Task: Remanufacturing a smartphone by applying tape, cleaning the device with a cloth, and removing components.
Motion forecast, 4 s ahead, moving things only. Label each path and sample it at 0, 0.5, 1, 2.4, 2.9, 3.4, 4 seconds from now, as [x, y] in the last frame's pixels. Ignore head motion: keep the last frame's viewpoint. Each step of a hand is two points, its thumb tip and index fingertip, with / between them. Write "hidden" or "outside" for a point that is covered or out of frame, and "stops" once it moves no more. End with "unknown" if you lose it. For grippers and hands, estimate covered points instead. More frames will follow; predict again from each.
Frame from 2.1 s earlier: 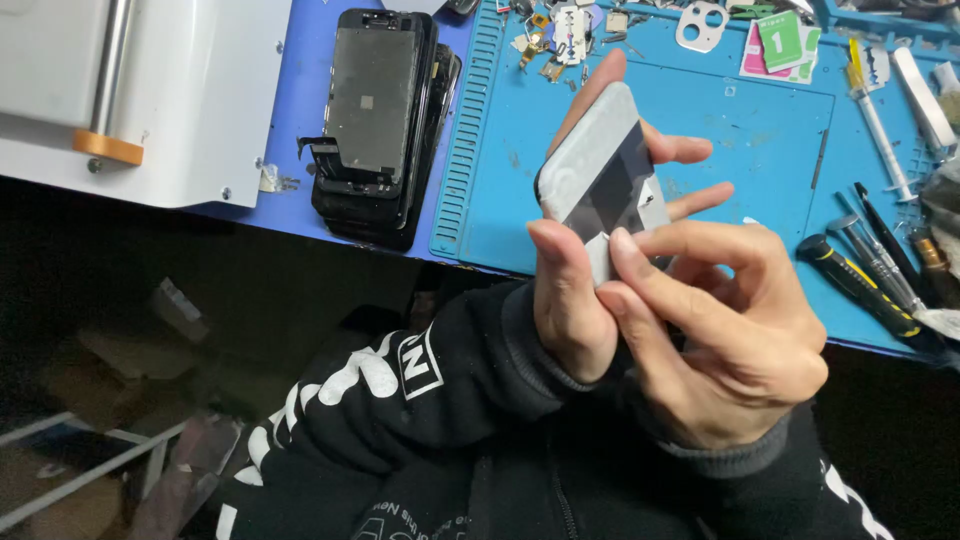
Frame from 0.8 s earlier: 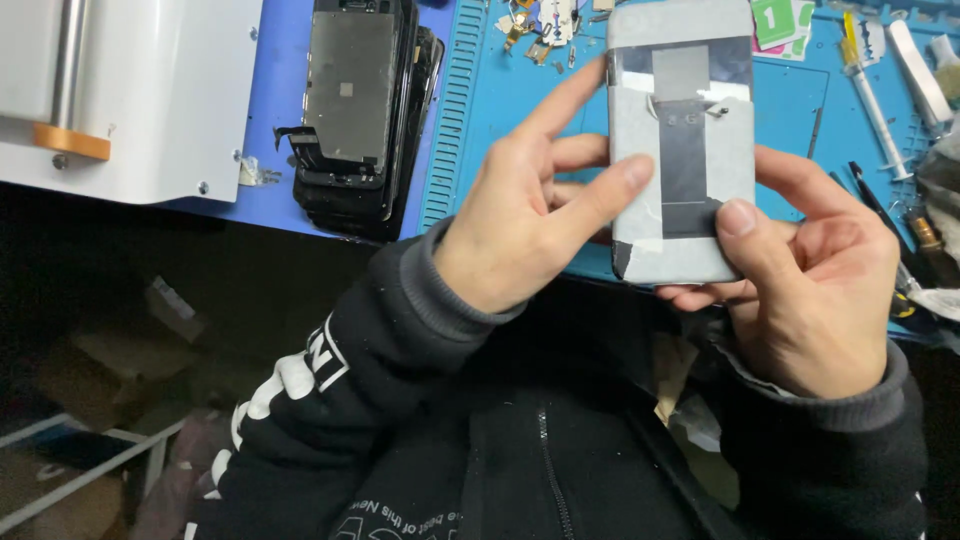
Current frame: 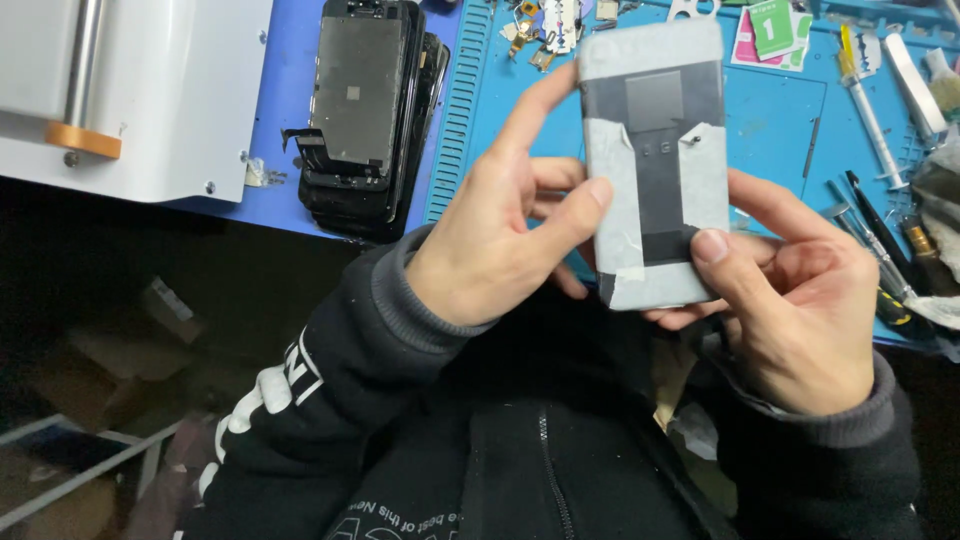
smartphone covered with masking tape: [655, 165] [600, 247] [599, 256] [565, 222] [709, 219] [764, 217] [651, 176]
double-edged razor blade: hidden hidden hidden [701, 234] outside outside [899, 154]
left hand: [606, 200]/[577, 63] [525, 273]/[559, 254] [569, 293]/[579, 219] [553, 281]/[545, 168] [650, 272]/[685, 159] [665, 284]/[736, 140] [657, 272]/[713, 126]
right hand: [706, 240]/[697, 178] [665, 241]/[621, 228] [652, 237]/[617, 229] [676, 258]/[700, 230] [920, 222]/outside [900, 210]/[937, 188] [855, 172]/[875, 149]

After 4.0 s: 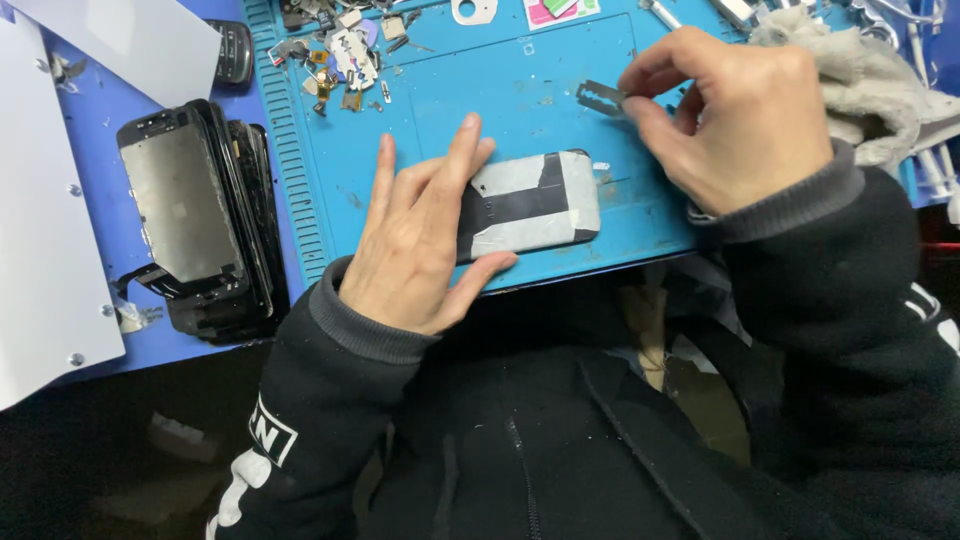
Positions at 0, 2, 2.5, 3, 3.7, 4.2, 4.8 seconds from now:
double-edged razor blade: [603, 99] [524, 161] stops
roll of masking tape: hidden [883, 299] [516, 246] [674, 239] [669, 201] [661, 185] [652, 189]
left hand: [510, 262]/[463, 124] [610, 404]/[608, 267] [447, 326]/[413, 308] [425, 321]/[394, 319] [398, 272]/[388, 277] [404, 259]/[398, 265] [399, 261]/[392, 269]
right hand: [635, 104]/[638, 78] [890, 325]/[876, 292] [550, 350]/[517, 291] [608, 326]/[602, 237] [620, 247]/[606, 235] [607, 234]/[622, 208] [622, 243]/[575, 232]

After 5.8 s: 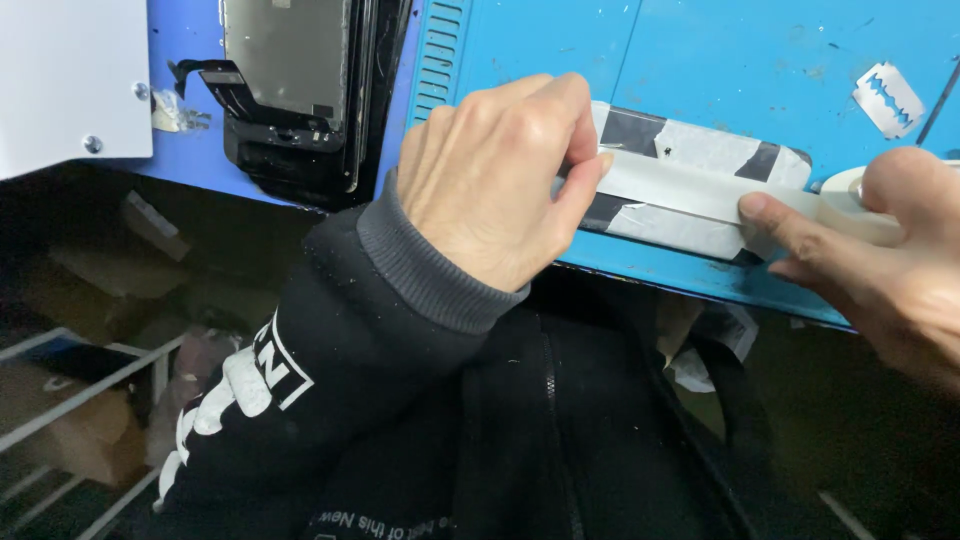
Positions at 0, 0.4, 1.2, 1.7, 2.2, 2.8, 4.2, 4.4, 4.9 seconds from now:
roll of masking tape: [897, 207] [892, 206] [888, 200] [884, 196] [890, 199] [904, 186] [907, 199] [909, 197] [914, 194]
left hand: [593, 159]/[560, 160] [557, 168]/[538, 168] [628, 337]/[580, 158] [659, 336]/[579, 154] [630, 322]/[602, 152] [656, 360]/[633, 163] [692, 370]/[696, 175] [714, 382]/[718, 174] [729, 395]/[756, 175]
right hand: [798, 255]/[754, 203] [805, 257]/[755, 203] [799, 266]/[760, 193] [786, 272]/[747, 196] [795, 272]/[757, 196] [805, 255]/[769, 181] [805, 265]/[772, 187] [813, 257]/[777, 178] [818, 266]/[776, 148]

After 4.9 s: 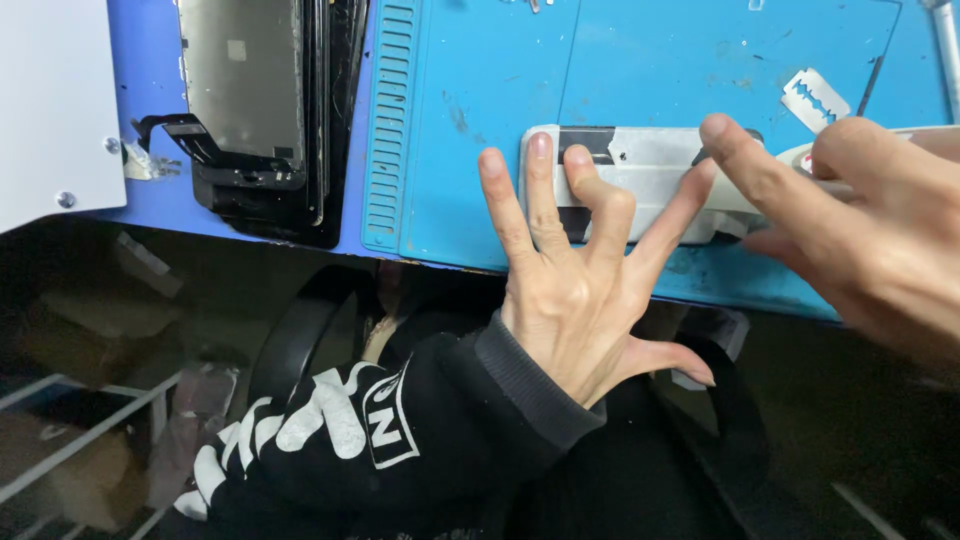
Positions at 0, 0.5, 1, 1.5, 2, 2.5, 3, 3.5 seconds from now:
smartphone covered with masking tape: [642, 186] [642, 186] [642, 186] [642, 186] [642, 186] [654, 226] [627, 204] [638, 187]
roll of masking tape: [855, 168] [831, 190] [844, 172] [836, 176] hidden hidden hidden hidden
left hand: [706, 380]/[703, 164] [695, 369]/[729, 156] [732, 357]/[709, 148] [741, 359]/[705, 153] [751, 376]/[726, 167] [730, 307]/[730, 185] [733, 175]/[739, 167] [765, 163]/[742, 155]
right hand: [777, 245]/[722, 136] [792, 249]/[774, 133] [806, 210]/[785, 118] [805, 230]/[767, 113] [801, 186]/[844, 142] [790, 209]/[848, 127] [756, 198]/[789, 160] [777, 169]/[816, 136]

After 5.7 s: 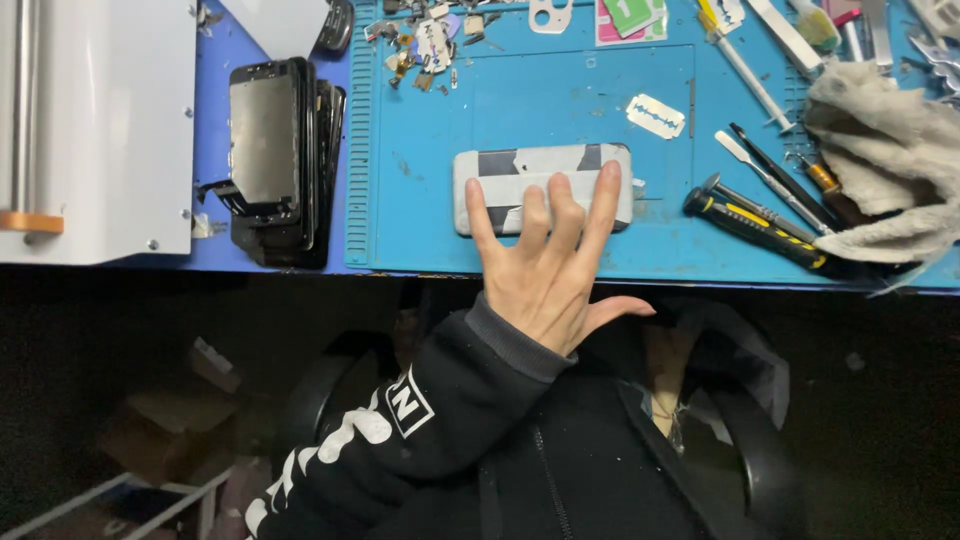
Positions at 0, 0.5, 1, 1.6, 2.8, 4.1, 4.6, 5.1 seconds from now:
smartphone covered with masking tape: [542, 189] [542, 189] [542, 189] [519, 167] [546, 193] [569, 162] [556, 166] [555, 164]
small white plastic plate with holes: [549, 13] [549, 13] [549, 13] [549, 13] hidden [631, 226] [575, 208] [546, 184]
left hand: [654, 319]/[603, 172] [647, 311]/[581, 176] [603, 302]/[578, 210] [587, 277]/[579, 210] [548, 248]/[541, 154] [607, 252]/[522, 116] [598, 251]/[522, 124] [595, 253]/[511, 119]

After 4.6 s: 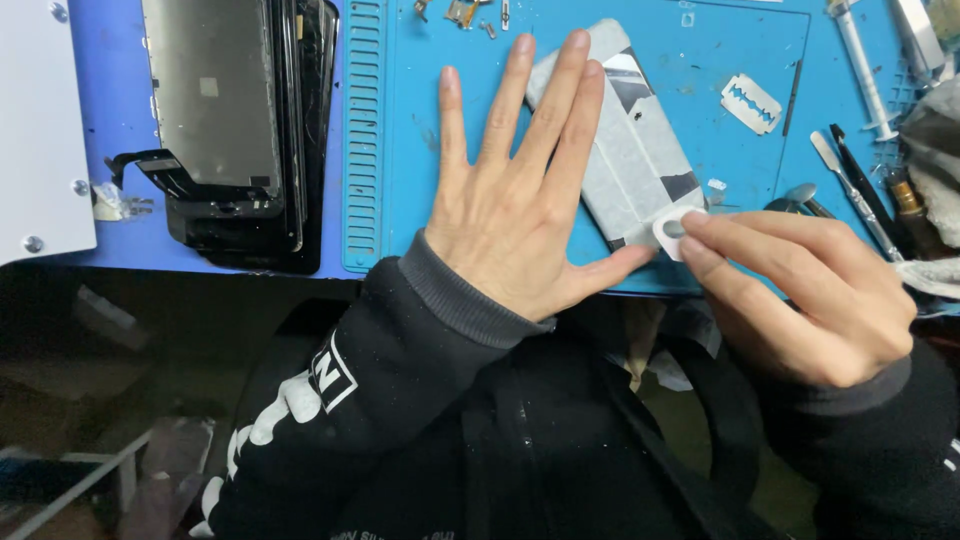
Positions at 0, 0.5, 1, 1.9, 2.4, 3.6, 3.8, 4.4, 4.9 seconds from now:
small white plastic plate with holes: [679, 233] [637, 187] [599, 127] [615, 153] [604, 134] [585, 88] [598, 109] [584, 86] [622, 46]
left hand: [645, 253]/[581, 66] [643, 256]/[566, 55] [636, 251]/[561, 55] [642, 256]/[559, 44] [642, 256]/[554, 39] [640, 250]/[552, 30] [641, 250]/[554, 27] [646, 247]/[556, 20] [654, 251]/outside
right hand: [712, 258]/[689, 233] [690, 234]/[654, 192] [674, 185]/[635, 145] [670, 203]/[630, 153] [661, 191]/[627, 146] [651, 147]/[611, 104] [660, 155]/[617, 114] [651, 141]/[607, 87] [664, 149]/[628, 78]

